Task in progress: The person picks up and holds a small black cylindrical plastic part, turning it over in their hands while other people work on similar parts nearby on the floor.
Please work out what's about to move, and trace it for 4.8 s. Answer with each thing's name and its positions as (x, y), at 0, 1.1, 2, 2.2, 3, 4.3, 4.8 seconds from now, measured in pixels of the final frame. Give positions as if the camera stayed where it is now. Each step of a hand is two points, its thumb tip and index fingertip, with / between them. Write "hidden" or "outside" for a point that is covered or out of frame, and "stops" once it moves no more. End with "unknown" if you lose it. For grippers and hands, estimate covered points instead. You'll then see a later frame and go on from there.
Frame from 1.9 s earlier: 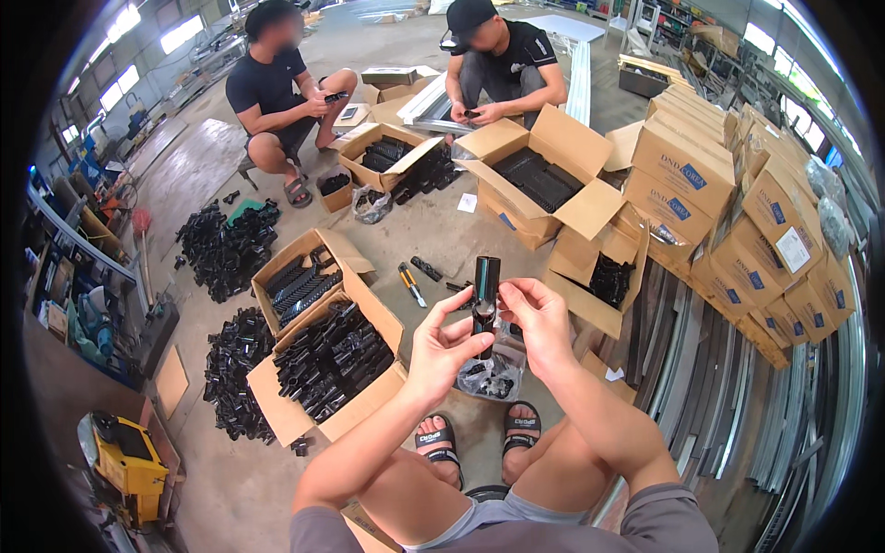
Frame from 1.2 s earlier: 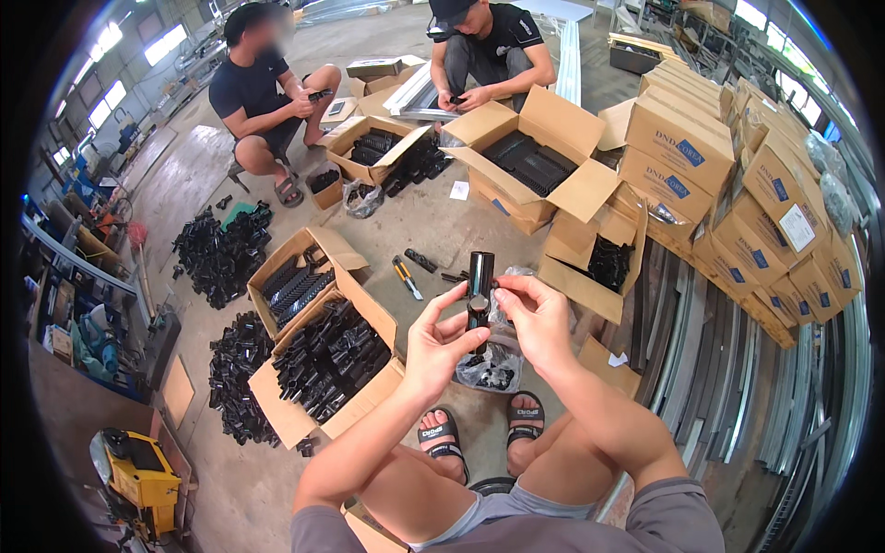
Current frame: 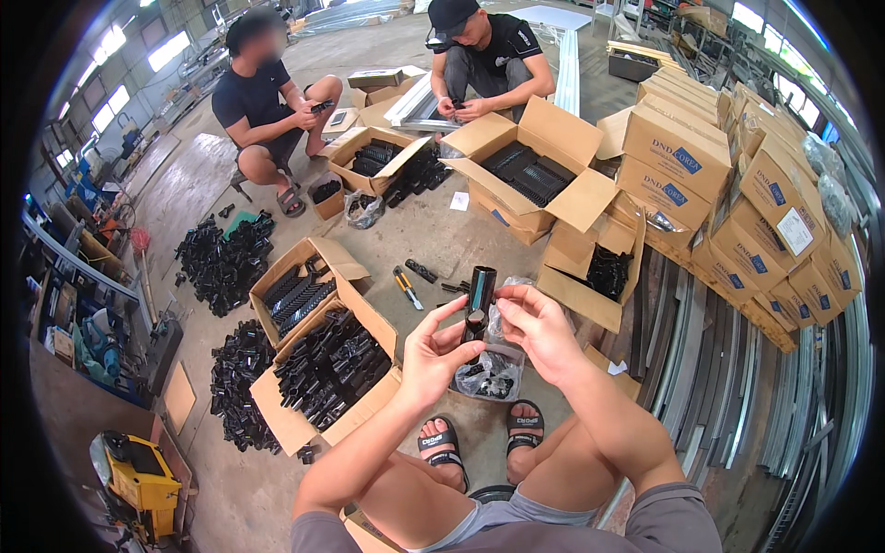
black cylindrical pipe joint: (477, 311) (479, 317) (480, 339) (472, 349) (475, 356) (468, 340) (458, 354)
left hand: (482, 346)/(465, 297) (482, 353)/(468, 302) (467, 345)/(468, 324) (461, 341)/(473, 341) (480, 376)/(482, 342) (459, 367)/(454, 331) (441, 374)/(442, 343)
right hand: (507, 298)/(499, 296) (503, 306)/(503, 309) (486, 347)/(484, 314) (476, 387)/(457, 371) (483, 340)/(487, 322) (539, 295)/(532, 303) (553, 337)/(553, 336)

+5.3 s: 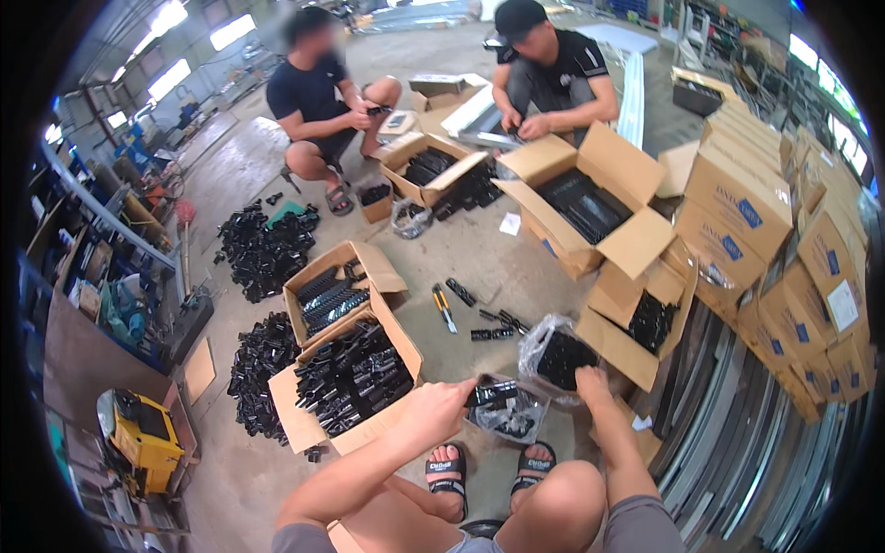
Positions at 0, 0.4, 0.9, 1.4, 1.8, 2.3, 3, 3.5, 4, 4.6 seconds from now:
black cylindrical pipe joint: (484, 395) (486, 394) (494, 406) (495, 407) (492, 389) (500, 381) (506, 386) (493, 371) (497, 375) (503, 381)
left hand: (463, 409)/(471, 384) (464, 410)/(471, 388) (474, 417)/(479, 396) (469, 421)/(479, 400) (468, 414)/(483, 376) (486, 415)/(492, 368) (497, 420)/(502, 369) (487, 394)/(486, 350) (490, 401)/(489, 354) (494, 408)/(494, 358)
right hand: (582, 378)/(581, 377) (563, 357)/(565, 353) (517, 402)/(512, 397) (523, 415)/(511, 407) (539, 376)/(540, 369) (525, 371)/(520, 358) (538, 365)/(531, 359) (533, 359)/(525, 357) (530, 369)/(529, 356) (526, 370)/(530, 360)

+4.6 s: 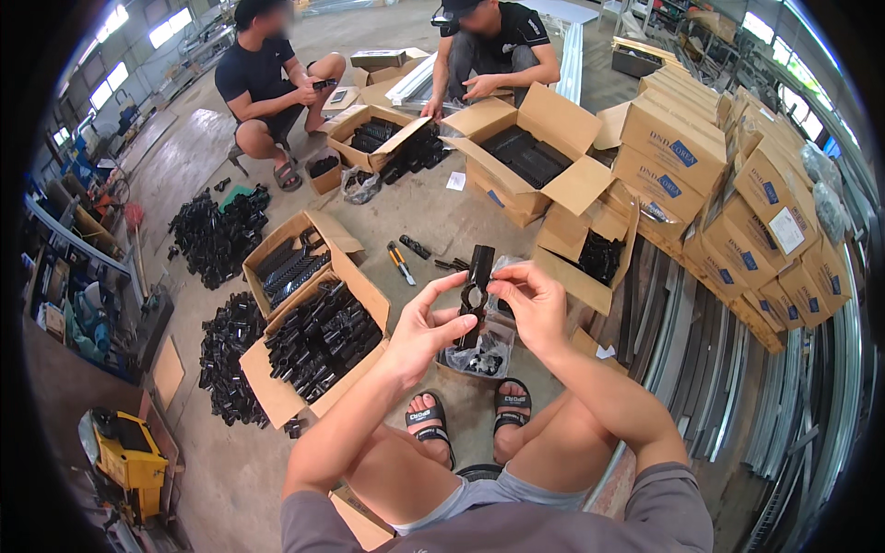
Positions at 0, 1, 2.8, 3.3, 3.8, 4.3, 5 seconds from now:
black cylindrical pipe joint: (474, 296) (476, 293) (469, 297) (476, 304) (479, 299) (310, 299) hidden
left hand: (471, 320)/(463, 278) (476, 321)/(466, 272) (471, 333)/(466, 281) (469, 339)/(469, 290) (480, 339)/(481, 284) (319, 317)/(312, 288) (368, 300)/(371, 292)
right hand: (494, 284)/(496, 275) (498, 283)/(498, 274) (494, 280)/(494, 307) (492, 285)/(489, 262) (501, 281)/(503, 266) (509, 294)/(503, 278) (498, 312)/(492, 296)

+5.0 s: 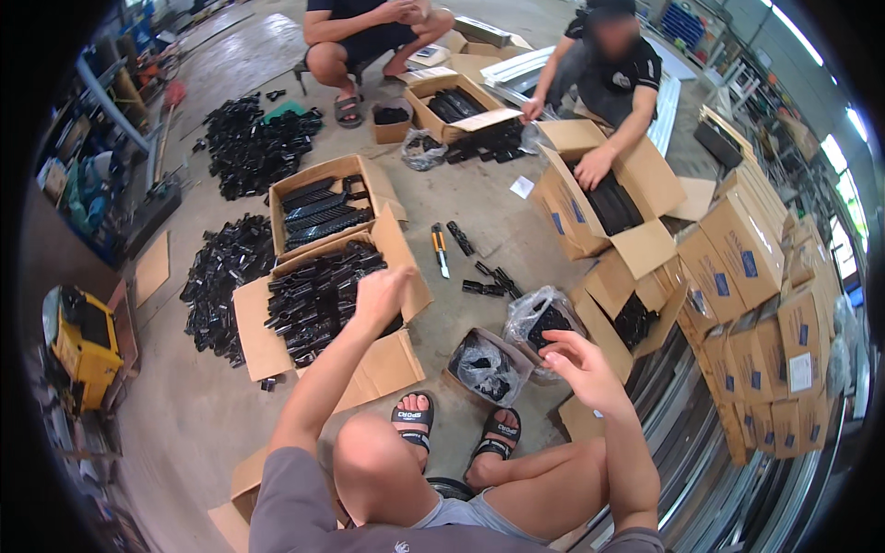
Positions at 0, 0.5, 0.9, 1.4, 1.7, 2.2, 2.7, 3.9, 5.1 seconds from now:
black cylindrical pipe joint: (483, 288) (475, 287) (470, 287) (470, 286) (505, 269) (524, 280) (526, 311) (551, 347) (500, 337)
left hand: (400, 283)/(405, 274) (492, 288)/(501, 278) (483, 292)/(484, 289) (469, 293)/(465, 279) (511, 278)/(502, 287) (531, 289)/(522, 280) (528, 317)/(516, 307) (538, 385)/(539, 357) (484, 363)/(489, 340)
right hand: (550, 359)/(545, 337) (506, 452)/(503, 411) (517, 443)/(519, 406) (511, 444)/(509, 409) (521, 393)/(531, 365) (524, 320)/(508, 309) (529, 345)/(542, 314) (564, 337)/(555, 332) (564, 343)/(562, 343)

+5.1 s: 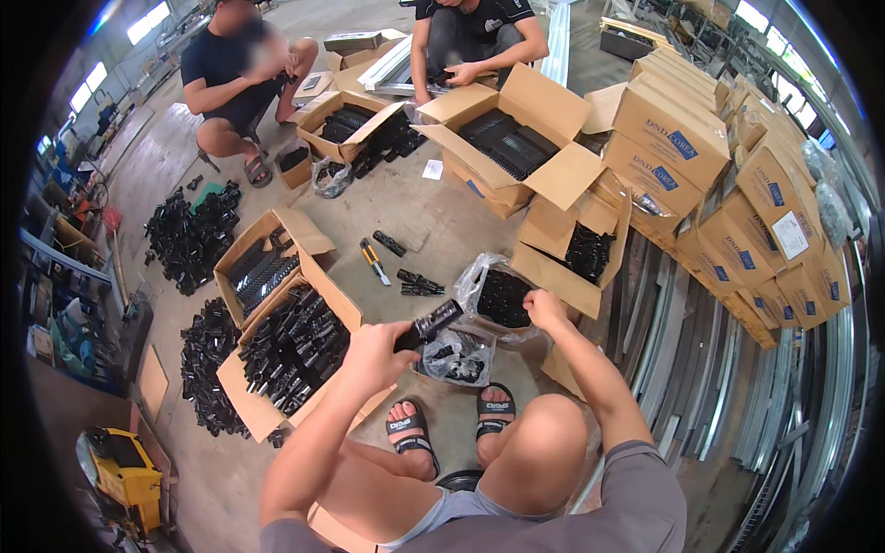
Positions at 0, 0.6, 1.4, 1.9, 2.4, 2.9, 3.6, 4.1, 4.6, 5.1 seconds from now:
black cylindrical pipe joint: (426, 326) (436, 335) (426, 329) (443, 336) (440, 343) (447, 325) (458, 319) (463, 331) (415, 288) (407, 290)
left hand: (420, 356)/(419, 332) (421, 361)/(421, 338) (412, 352)/(409, 334) (422, 356)/(425, 330) (423, 361)/(427, 326) (438, 363)/(445, 306) (448, 362)/(451, 300) (458, 376)/(462, 306) (431, 332)/(410, 265) (414, 332)/(393, 266)
right hand: (528, 302)/(528, 303) (518, 313)/(519, 314) (512, 302)/(515, 296) (472, 328)/(471, 315) (467, 343)/(458, 333) (480, 308)/(474, 285) (494, 299)/(486, 279) (490, 299)/(485, 283) (469, 250)/(464, 261) (474, 363)/(474, 362)

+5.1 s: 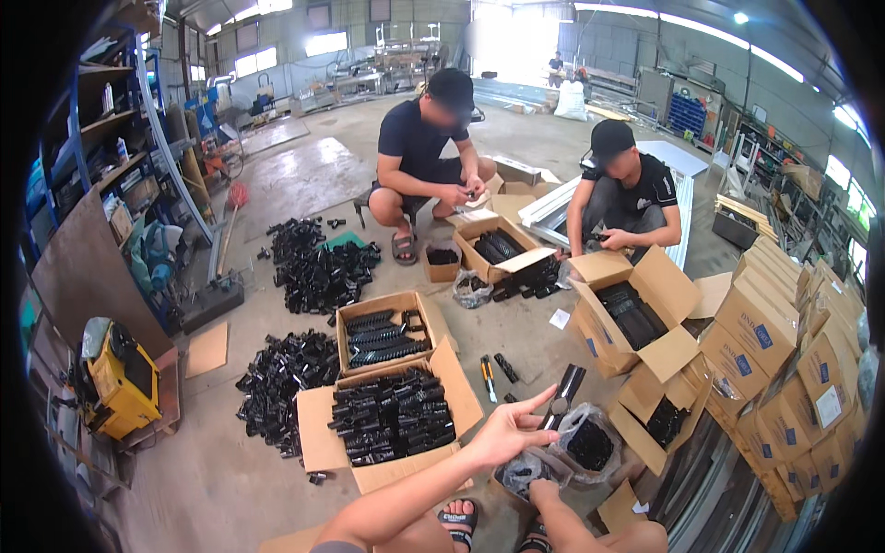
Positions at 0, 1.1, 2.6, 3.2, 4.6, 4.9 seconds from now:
black cylindrical pipe joint: (559, 405) (556, 402) (583, 413) stops
left hand: (553, 436)/(552, 384) (556, 431)/(552, 382) (574, 450)/(573, 392) (567, 451)/(569, 396) (572, 452)/(573, 400) (572, 455)/(574, 402)
right hand: (533, 490)/(532, 490) (552, 476)/(550, 471) (603, 409)/(603, 399) (599, 412)/(599, 402) (599, 413)/(600, 409) (602, 412)/(599, 416)

